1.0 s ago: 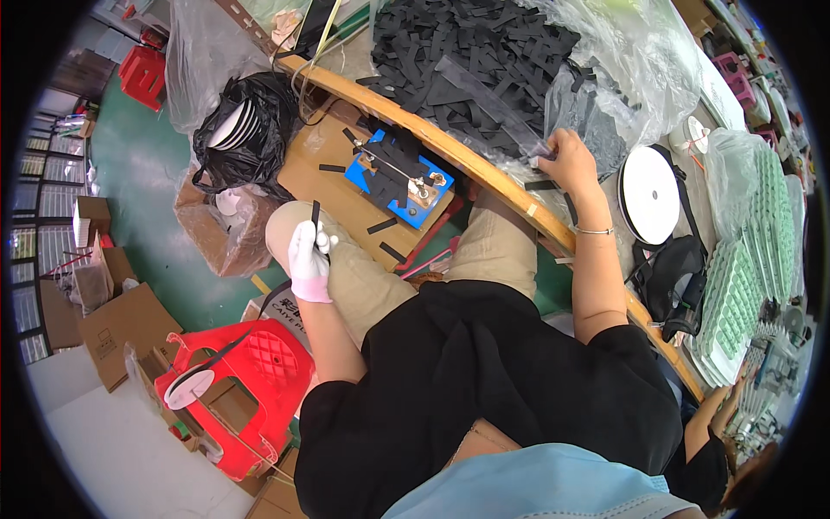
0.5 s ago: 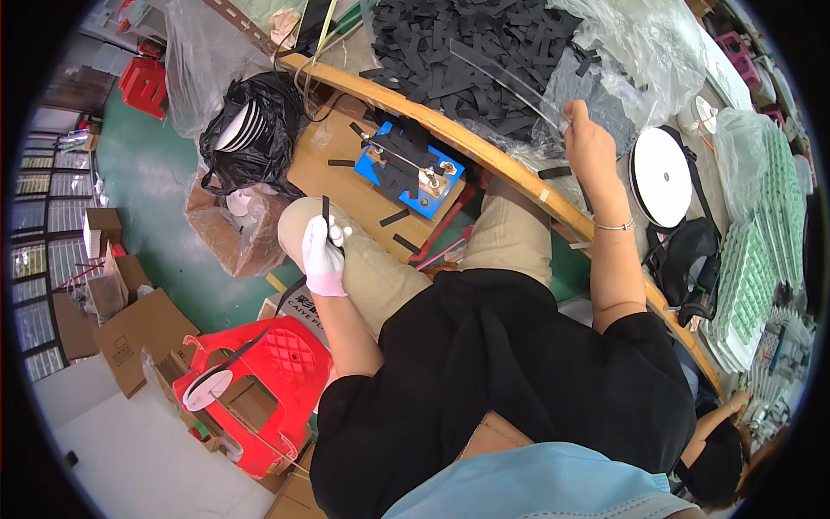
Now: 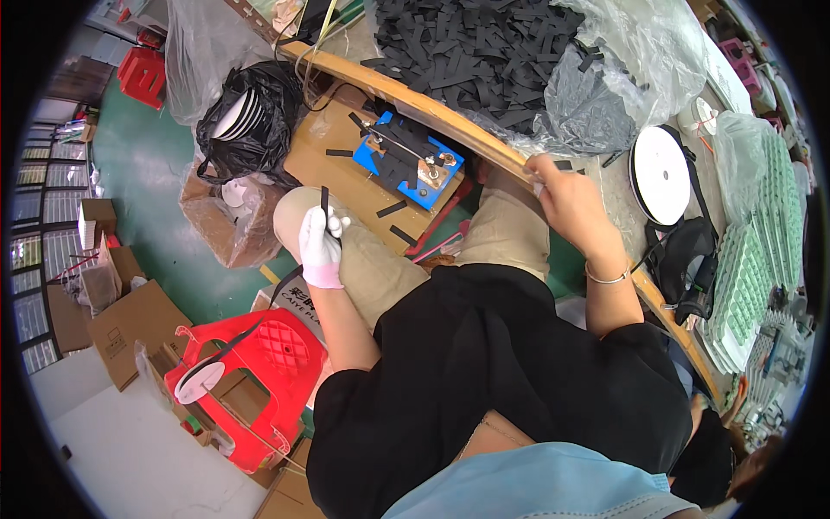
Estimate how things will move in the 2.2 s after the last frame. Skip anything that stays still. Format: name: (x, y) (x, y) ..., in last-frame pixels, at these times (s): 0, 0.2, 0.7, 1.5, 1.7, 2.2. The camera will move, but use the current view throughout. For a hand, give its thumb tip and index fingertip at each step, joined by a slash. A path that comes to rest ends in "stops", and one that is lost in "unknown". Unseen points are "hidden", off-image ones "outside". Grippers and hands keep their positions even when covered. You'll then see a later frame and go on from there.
clear plastic ruler: (482, 158) (479, 159) (477, 121) (472, 63) stops
long black ribbon: (324, 208) (326, 207) (326, 209) (313, 257) (323, 243) (317, 250)
left hand: (315, 212)/(328, 210) (316, 212)/(329, 210) (315, 213)/(328, 213) (376, 156)/(382, 159) (393, 138)/(397, 142) (383, 152)/(388, 164)
right hand: (548, 186)/(539, 170) (542, 193)/(531, 176) (521, 188)/(522, 184) (503, 107)/(499, 86) (433, 115)/(434, 115) (433, 111)/(436, 114)

